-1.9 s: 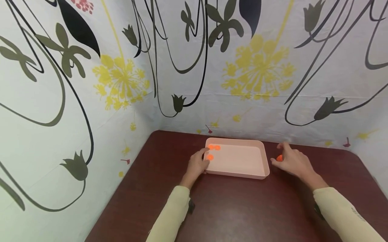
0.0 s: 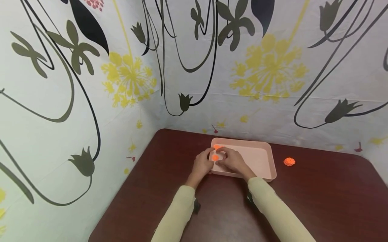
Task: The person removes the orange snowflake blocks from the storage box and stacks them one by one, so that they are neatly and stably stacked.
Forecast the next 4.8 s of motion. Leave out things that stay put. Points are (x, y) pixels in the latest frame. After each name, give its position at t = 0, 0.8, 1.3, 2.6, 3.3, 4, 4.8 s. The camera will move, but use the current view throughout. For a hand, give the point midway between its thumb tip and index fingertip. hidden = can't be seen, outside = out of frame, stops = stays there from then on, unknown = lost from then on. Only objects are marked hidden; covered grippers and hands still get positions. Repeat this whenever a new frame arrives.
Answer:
orange snowflake block: (215, 158) (216, 158) (216, 159) (233, 156) (269, 157) (290, 158) (292, 160)
right hand: (221, 157) (220, 158) (221, 161) (236, 157) (272, 158) (294, 159) (296, 162)

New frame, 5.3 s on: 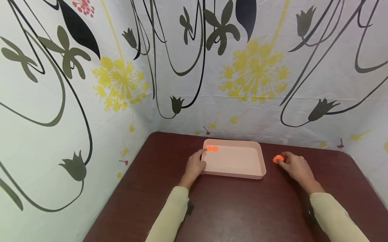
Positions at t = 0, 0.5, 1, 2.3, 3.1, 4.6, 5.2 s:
right hand: (284, 158) (272, 151) (249, 146) (220, 145) (218, 149) (219, 150) (219, 152)

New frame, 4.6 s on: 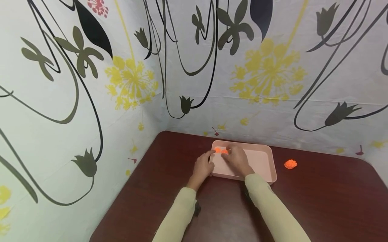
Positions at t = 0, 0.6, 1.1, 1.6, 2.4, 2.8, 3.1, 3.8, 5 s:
orange snowflake block: (224, 151) (224, 153) (225, 153) (225, 153) (224, 155) (223, 155) (225, 154) (253, 146) (293, 157)
right hand: (228, 152) (228, 154) (229, 155) (228, 155) (229, 159) (228, 161) (228, 157) (255, 151) (299, 161)

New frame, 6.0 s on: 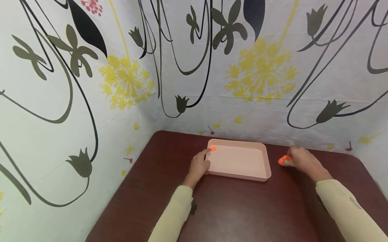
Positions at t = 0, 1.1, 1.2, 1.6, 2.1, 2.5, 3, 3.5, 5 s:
right hand: (291, 162) (288, 159) (287, 157) (267, 151) (245, 152) (237, 149) (225, 146) (219, 148) (216, 151)

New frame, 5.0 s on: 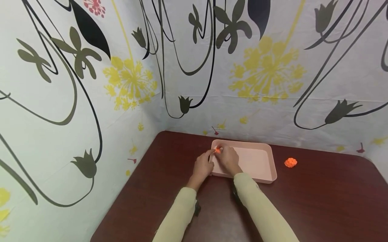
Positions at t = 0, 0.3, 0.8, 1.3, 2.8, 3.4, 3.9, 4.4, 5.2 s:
orange snowflake block: (218, 151) (218, 151) (217, 151) (217, 153) (272, 143) (296, 151) (297, 158) (293, 160) (293, 161)
right hand: (220, 151) (219, 152) (218, 152) (219, 153) (274, 144) (298, 151) (300, 157) (294, 159) (295, 160)

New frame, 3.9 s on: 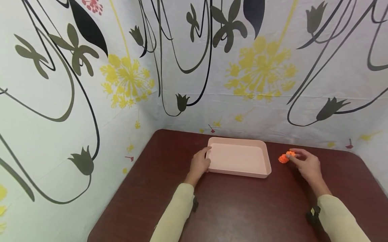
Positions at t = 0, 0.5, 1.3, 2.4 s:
right hand: (293, 153) (288, 155) (288, 156) (304, 161)

